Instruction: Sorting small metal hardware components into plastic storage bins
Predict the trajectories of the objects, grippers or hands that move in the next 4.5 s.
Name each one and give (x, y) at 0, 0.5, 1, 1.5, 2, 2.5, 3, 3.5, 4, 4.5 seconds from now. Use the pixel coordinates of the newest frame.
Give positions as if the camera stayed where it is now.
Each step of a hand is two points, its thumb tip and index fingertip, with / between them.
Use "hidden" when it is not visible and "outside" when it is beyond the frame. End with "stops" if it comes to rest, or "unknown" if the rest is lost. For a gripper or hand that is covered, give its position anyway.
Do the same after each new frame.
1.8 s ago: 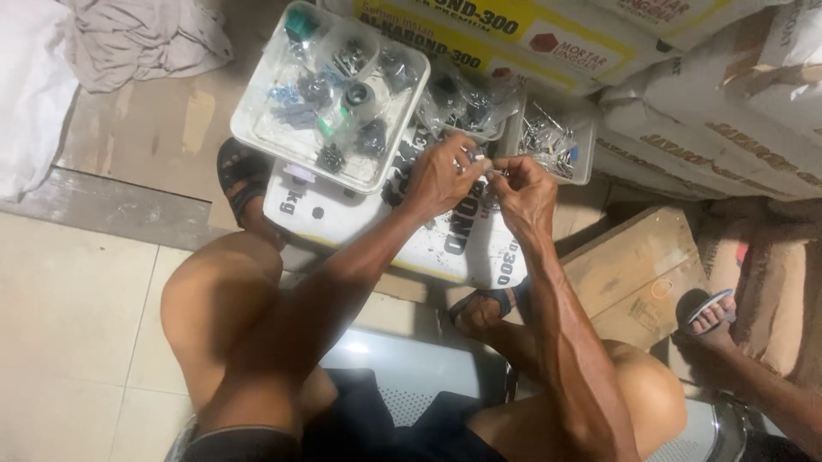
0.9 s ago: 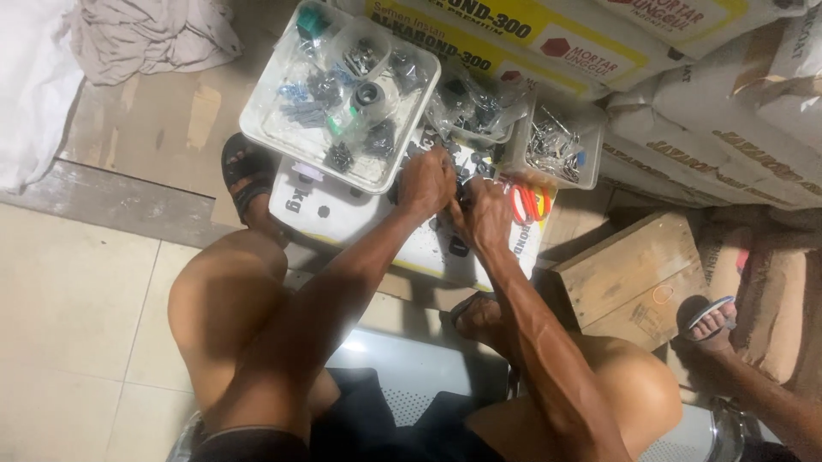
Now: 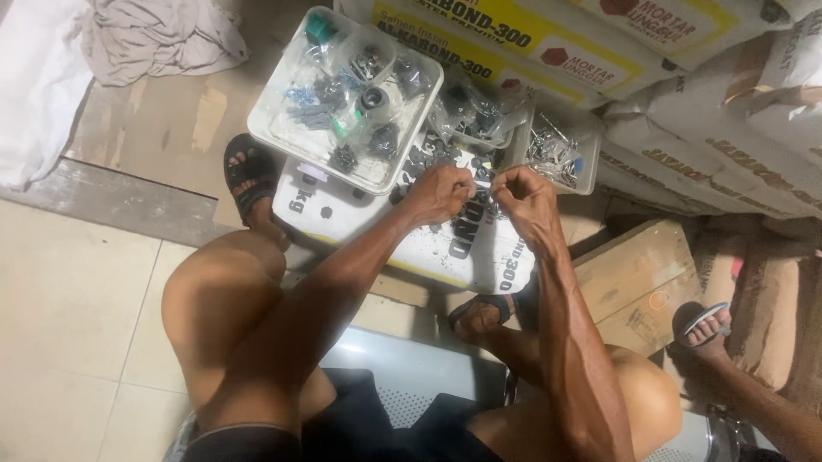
small metal fastener: hidden hidden hidden hidden hidden (486, 179) (478, 196) (487, 187) hidden hidden
left hand: (464, 190)/(469, 199) (478, 173)/(481, 164) (451, 164)/(452, 171) (448, 168)/(447, 175) (454, 186)/(453, 185) (464, 183)/(473, 188) (465, 205)/(463, 215) (480, 181)/(477, 186) (454, 167)/(458, 166) (450, 164)/(447, 169)
right hand: (498, 188)/(494, 183) (497, 181)/(498, 169) (485, 199)/(487, 190) (461, 198)/(475, 195) (455, 207)/(462, 199) (498, 175)/(497, 167) (487, 205)/(486, 197) (479, 195)/(482, 183) (502, 210)/(499, 208) (457, 198)/(456, 180)

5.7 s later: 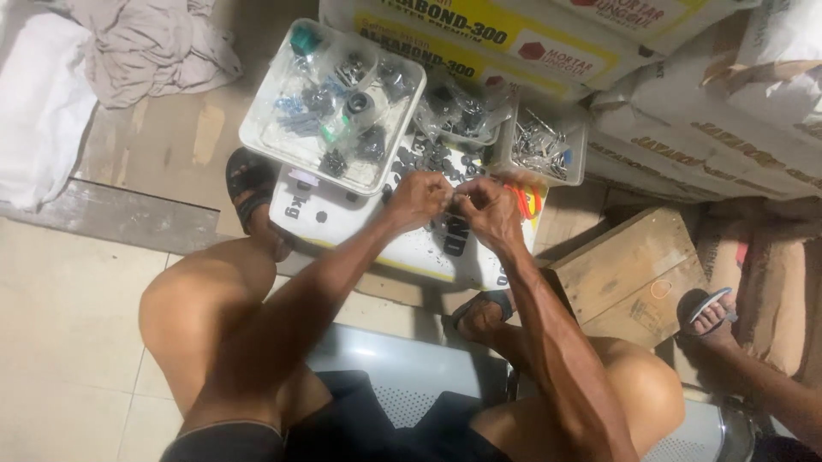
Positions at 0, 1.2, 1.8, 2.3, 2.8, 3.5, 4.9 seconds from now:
small metal fastener: hidden hidden hidden (465, 156) (525, 183) (506, 167) (479, 175)
left hand: (446, 194)/(449, 201) (437, 179)/(439, 176) (437, 198)/(435, 201) (477, 153)/(483, 155) (499, 193)/(517, 182) (483, 178)/(479, 193) (465, 180)/(455, 195)
right hand: (455, 202)/(452, 192) (479, 197)/(485, 192) (466, 183)/(472, 173) (467, 173)/(474, 180) (539, 187)/(535, 185) (521, 170)/(520, 157) (491, 183)/(490, 179)

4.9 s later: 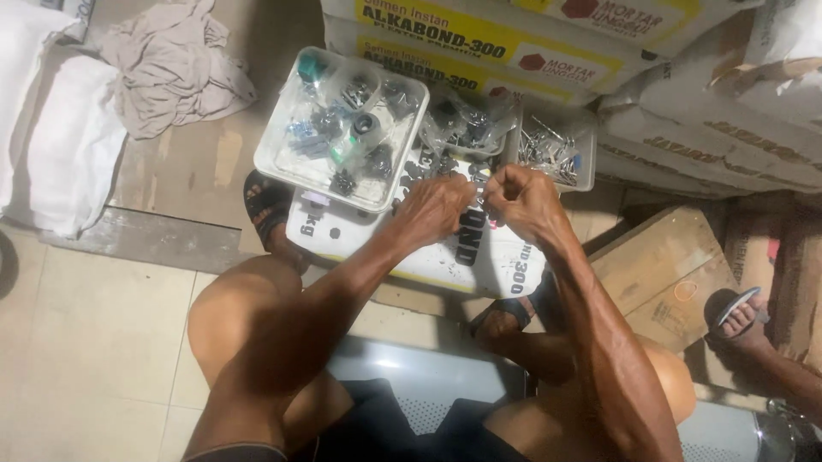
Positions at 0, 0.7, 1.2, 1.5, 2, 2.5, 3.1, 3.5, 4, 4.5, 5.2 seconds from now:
small metal fastener: hidden hidden hidden hidden hidden hidden hidden (465, 195) (469, 165) (463, 187) hidden
left hand: (467, 193)/(458, 208) (471, 183)/(457, 173) (464, 193)/(461, 197) (451, 197)/(451, 193) (434, 223)/(437, 218) (448, 223)/(443, 232) (444, 187)/(449, 183) (459, 203)/(459, 206) (459, 168)/(465, 166) (454, 194)/(463, 191) (448, 198)/(451, 199)
right hand: (493, 194)/(492, 190) (483, 188)/(480, 181) (475, 206)/(475, 200) (488, 207)/(489, 198) (486, 192)/(487, 185) (469, 198)/(467, 194) (469, 209)/(474, 212) (463, 203)/(466, 208) (473, 177)/(471, 158) (469, 195)/(462, 189) (484, 205)/(484, 208)

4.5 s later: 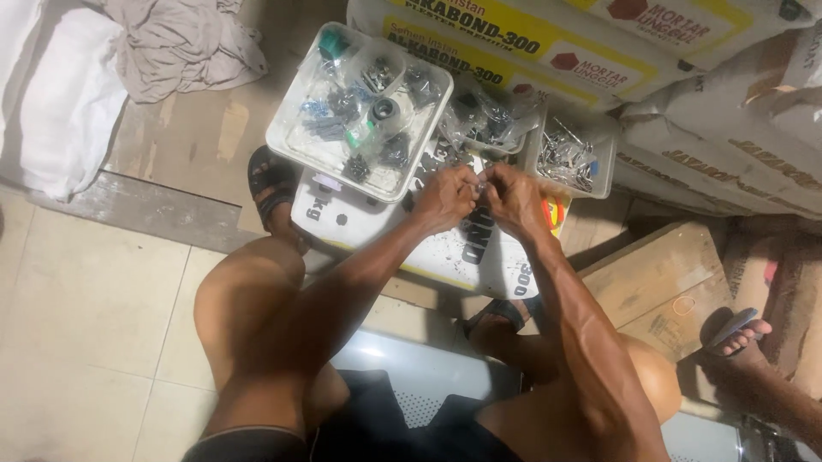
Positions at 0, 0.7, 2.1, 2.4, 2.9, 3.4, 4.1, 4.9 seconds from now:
small metal fastener: hidden hidden hidden hidden (476, 188) (498, 181) (492, 173) (493, 183)
left hand: (471, 189)/(481, 187) (465, 192)/(466, 194) (447, 198)/(446, 202) (448, 197)/(450, 198) (463, 191)/(471, 181) (493, 191)/(493, 178) (485, 166)/(481, 160) (483, 183)/(485, 191)
right hand: (486, 191)/(480, 185) (499, 203)/(498, 206) (495, 191)/(489, 192) (501, 185)/(493, 184) (488, 200)/(484, 197) (501, 188)/(498, 181) (499, 181)/(496, 182) (500, 186)/(494, 190)

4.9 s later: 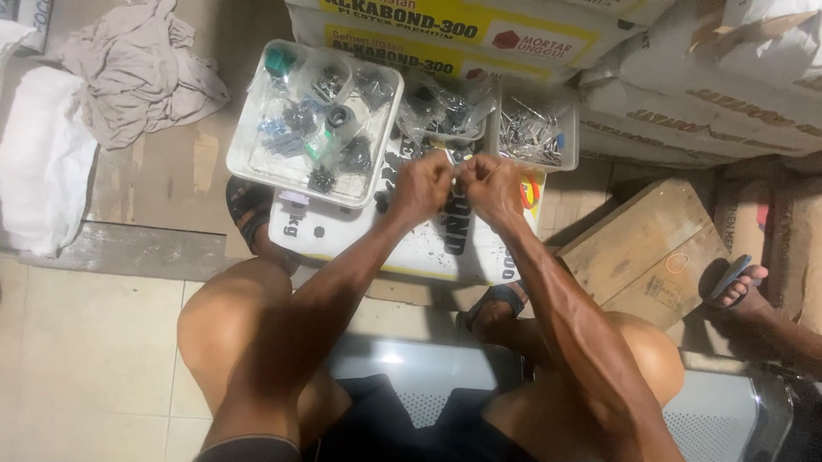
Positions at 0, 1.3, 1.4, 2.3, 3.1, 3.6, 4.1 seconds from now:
left hand: (445, 174)/(449, 181) (424, 200)/(427, 197) (424, 194)/(430, 198) (418, 184)/(423, 181) (429, 169)/(430, 163) (439, 168)/(441, 167) (443, 170)/(449, 172)
right hand: (462, 174)/(457, 178) (460, 179)/(462, 172) (468, 183)/(468, 169) (471, 189)/(467, 181) (454, 186)/(461, 186) (459, 184)/(462, 190) (456, 173)/(456, 182)

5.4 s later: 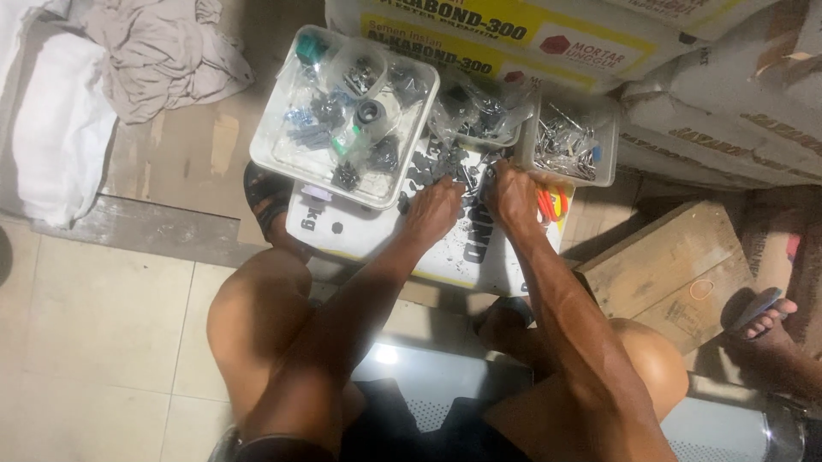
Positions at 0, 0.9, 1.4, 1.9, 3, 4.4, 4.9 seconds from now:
small metal fastener: hidden hidden (465, 184) (469, 186) (493, 173) (501, 199) (491, 188)
left hand: (456, 197)/(462, 195) (447, 189)/(447, 194) (448, 176)/(449, 169) (454, 176)/(461, 172) (482, 169)/(488, 167) (490, 208)/(501, 202) (469, 176)/(468, 163)
right hand: (488, 189)/(490, 177) (497, 194)/(497, 186) (476, 203)/(468, 183) (476, 202)/(474, 188) (492, 181)/(492, 161) (520, 198)/(516, 194) (506, 211)/(502, 188)

